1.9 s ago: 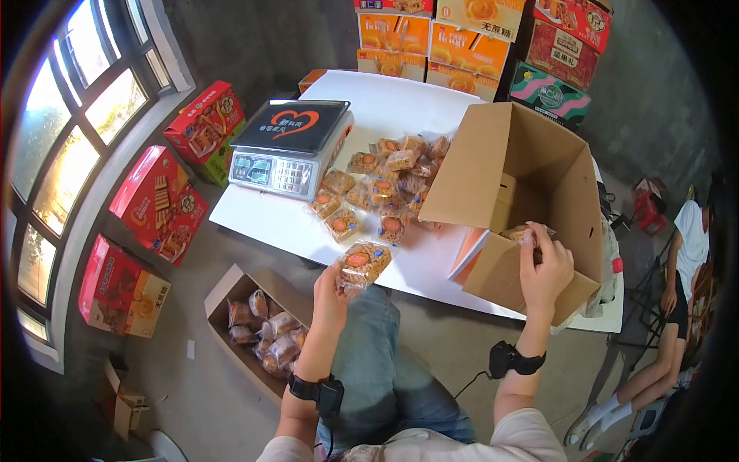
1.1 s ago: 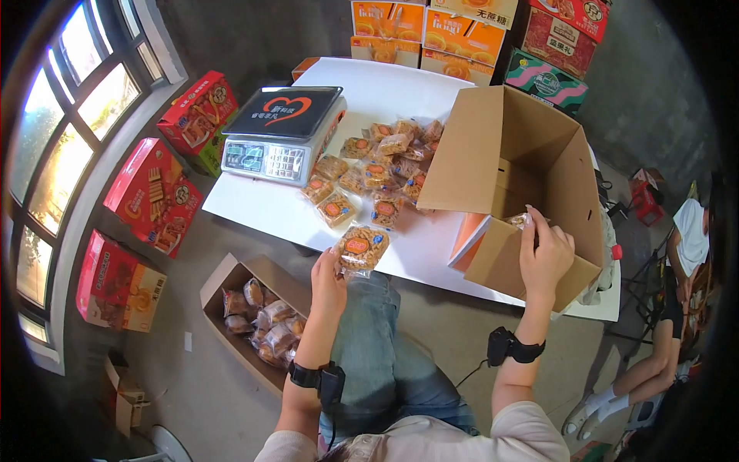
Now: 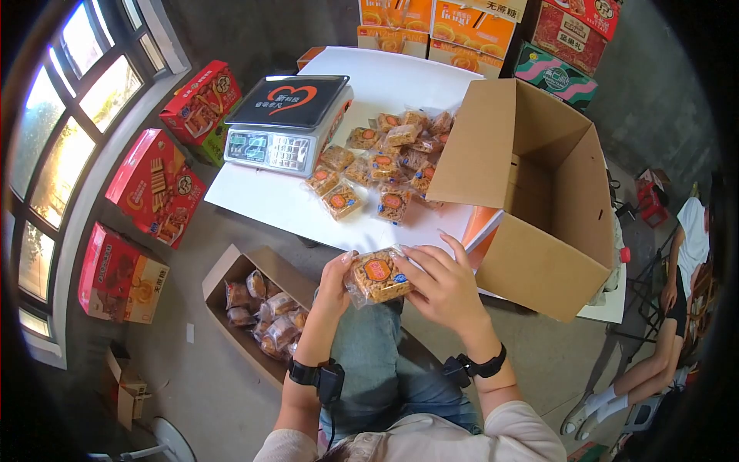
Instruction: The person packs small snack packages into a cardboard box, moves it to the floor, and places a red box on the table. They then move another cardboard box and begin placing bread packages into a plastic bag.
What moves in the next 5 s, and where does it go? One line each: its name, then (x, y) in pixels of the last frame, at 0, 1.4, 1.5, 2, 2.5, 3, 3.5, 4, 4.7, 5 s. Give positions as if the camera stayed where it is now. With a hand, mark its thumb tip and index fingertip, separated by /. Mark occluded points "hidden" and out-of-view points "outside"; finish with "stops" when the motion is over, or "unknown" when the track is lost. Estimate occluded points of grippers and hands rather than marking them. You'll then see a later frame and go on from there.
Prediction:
clear-wrapped snack package: (379, 276) (385, 260) (388, 261) (389, 283) (414, 285) (543, 209) (519, 212) stops
clear-wrapped snack package: (393, 204) (393, 204) (393, 204) (393, 204) (393, 204) (393, 204) (393, 204) (395, 198) (397, 296) (409, 293)
left hand: (346, 255)/(362, 259) (361, 271)/(357, 253) (365, 273)/(358, 252) (403, 314)/(391, 268) (398, 312)/(394, 284) (390, 263)/(394, 263) (396, 206)/(368, 196) (399, 200)/(375, 183) (385, 268)/(392, 259) (396, 272)/(399, 260)
right hand: (409, 288)/(399, 256) (395, 283)/(406, 249) (393, 279)/(404, 250) (410, 280)/(410, 256) (424, 304)/(428, 272) (569, 209)/(570, 193) (557, 207)/(561, 192) (556, 212)/(557, 192) (535, 273)/(528, 239) (417, 295)/(427, 250)

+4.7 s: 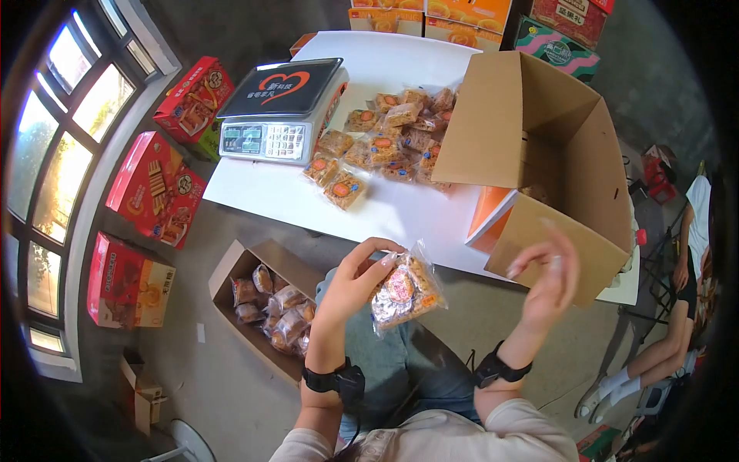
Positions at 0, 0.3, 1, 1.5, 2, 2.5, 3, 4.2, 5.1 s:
clear-wrapped snack package: (405, 290) (418, 287) (445, 290) (409, 280) (374, 284) (372, 282) (509, 252) hidden hidden
clear-wrapped snack package: (385, 147) (385, 147) (385, 147) (385, 147) (385, 147) (385, 147) (385, 147) (381, 148) (375, 258)
left hand: (390, 260)/(398, 250) (403, 263)/(406, 250) (421, 297)/(423, 265) (387, 284)/(392, 249) (315, 279)/(355, 250) (347, 277)/(357, 253) (345, 250)/(377, 244) (315, 241)/(346, 240) (357, 262)/(362, 251)
right hand: (556, 262)/(546, 223) (426, 290)/(435, 239) (459, 301)/(473, 258) (435, 293)/(430, 263) (398, 308)/(395, 293) (386, 307)/(383, 292) (543, 282)/(547, 240) (378, 168)/(380, 140) (410, 264)/(402, 264)

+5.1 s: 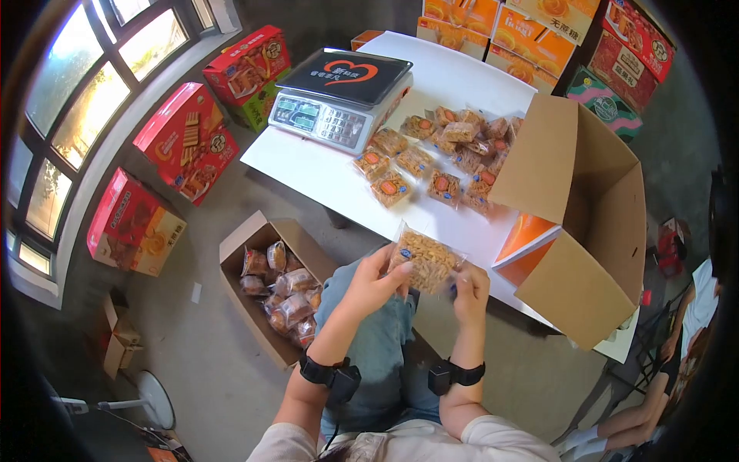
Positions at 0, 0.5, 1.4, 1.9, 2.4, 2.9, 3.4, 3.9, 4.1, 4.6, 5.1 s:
clear-wrapped snack package: (425, 260) (412, 322) (445, 340) (447, 354) (637, 256) hidden hidden hidden hidden hidden hidden
clear-wrapped snack package: (390, 188) (390, 188) (390, 188) (390, 188) (390, 188) (390, 188) (390, 188) (393, 185) (391, 183) (400, 207) (407, 280)
left hand: (408, 260)/(410, 251) (416, 328)/(432, 321) (408, 350)/(411, 335) (408, 360)/(410, 346) (365, 295)/(386, 309) (340, 239)/(364, 258) (393, 208)/(368, 209) (394, 201)/(378, 202) (382, 197)/(376, 198) (366, 215)/(352, 211) (373, 277)/(345, 270)
right hand: (459, 271)/(445, 272) (424, 328)/(416, 300) (454, 329)/(451, 327) (463, 331)/(446, 318) (640, 303)/(635, 263) (628, 277)/(631, 248) (622, 273)/(627, 243) unknown

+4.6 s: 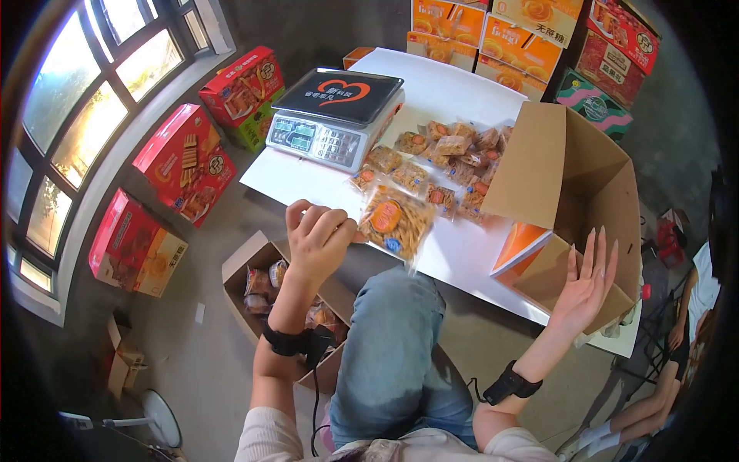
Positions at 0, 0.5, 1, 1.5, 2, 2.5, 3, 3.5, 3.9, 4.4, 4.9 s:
clear-wrapped snack package: (396, 222) (404, 302) (446, 386) (451, 321) (437, 334) (427, 335) (435, 332) (383, 318) (485, 331) (588, 240) hidden
left hand: (364, 231)/(351, 228) (373, 289)/(347, 283) (412, 360)/(400, 349) (375, 343)/(380, 320) (407, 334)/(390, 323) (394, 327)/(377, 325) (398, 319)/(392, 316) (356, 305)/(384, 319) (411, 338)/(409, 307) unknown
right hand: (608, 268)/(616, 240) (606, 270)/(612, 240) (493, 321)/(447, 291) (476, 318)/(476, 272) (450, 339)/(460, 289) (463, 329)/(456, 289) (465, 331)/(459, 287) (503, 312)/(471, 279) (501, 327)/(521, 279) (628, 272)/(628, 242) (511, 271)/(505, 241)

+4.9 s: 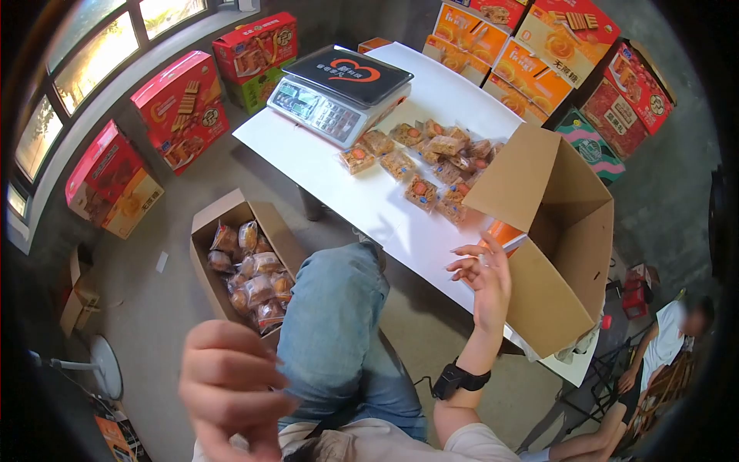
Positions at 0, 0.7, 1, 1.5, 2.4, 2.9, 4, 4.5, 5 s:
clear-wrapped snack package: (458, 192) (458, 190) (452, 194) (392, 226) (384, 248) (402, 281) (540, 236) hidden hidden
left hand: outside (317, 239)/(338, 230) (305, 232)/(327, 224) (322, 233)/(325, 209) (365, 267)/(355, 226) (372, 274)/(377, 240) (365, 255)/(379, 247) (341, 246)/(358, 240) (327, 236)/(343, 232)
right hand: (483, 261)/(481, 232) (439, 195)/(464, 176) (434, 203)/(447, 189) (389, 245)/(411, 212) (409, 276)/(410, 255) (423, 278)/(427, 238) (581, 268)/(574, 241) (429, 243)/(431, 227) (408, 215)/(423, 191)

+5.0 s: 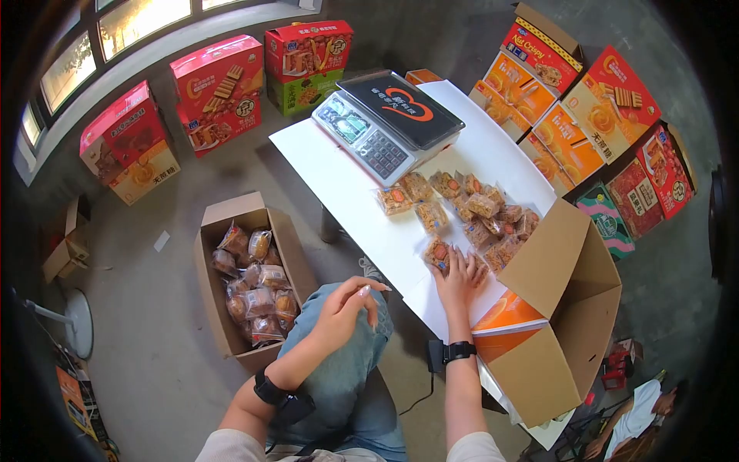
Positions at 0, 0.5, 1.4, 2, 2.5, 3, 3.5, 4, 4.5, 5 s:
clear-wrapped snack package: (440, 254) (447, 291) hidden hidden hidden hidden hidden hidden hidden hidden
clear-wrapped snack package: (395, 200) (395, 200) (395, 200) (399, 199) (399, 205) (621, 278) hidden hidden hidden hidden
clear-wrapped snack package: (432, 217) (432, 217) (432, 217) (432, 217) (432, 217) (432, 217) (435, 211) (437, 206) (563, 186) (569, 318)
left hand: (367, 290)/(382, 289) (369, 288)/(386, 289) (376, 250)/(386, 256) (396, 217)/(384, 188) (401, 202)/(384, 205) (615, 292)/(603, 279) (494, 205)/(482, 191) (440, 217)/(439, 199) (555, 194)/(551, 195) (547, 227)/(542, 224)
right hand: (434, 270)/(454, 249) (436, 313)/(466, 284) (569, 344)/(587, 336) (566, 341)/(576, 332) (564, 344)/(573, 335) (559, 345)/(566, 339) (556, 346)/(563, 337) stops

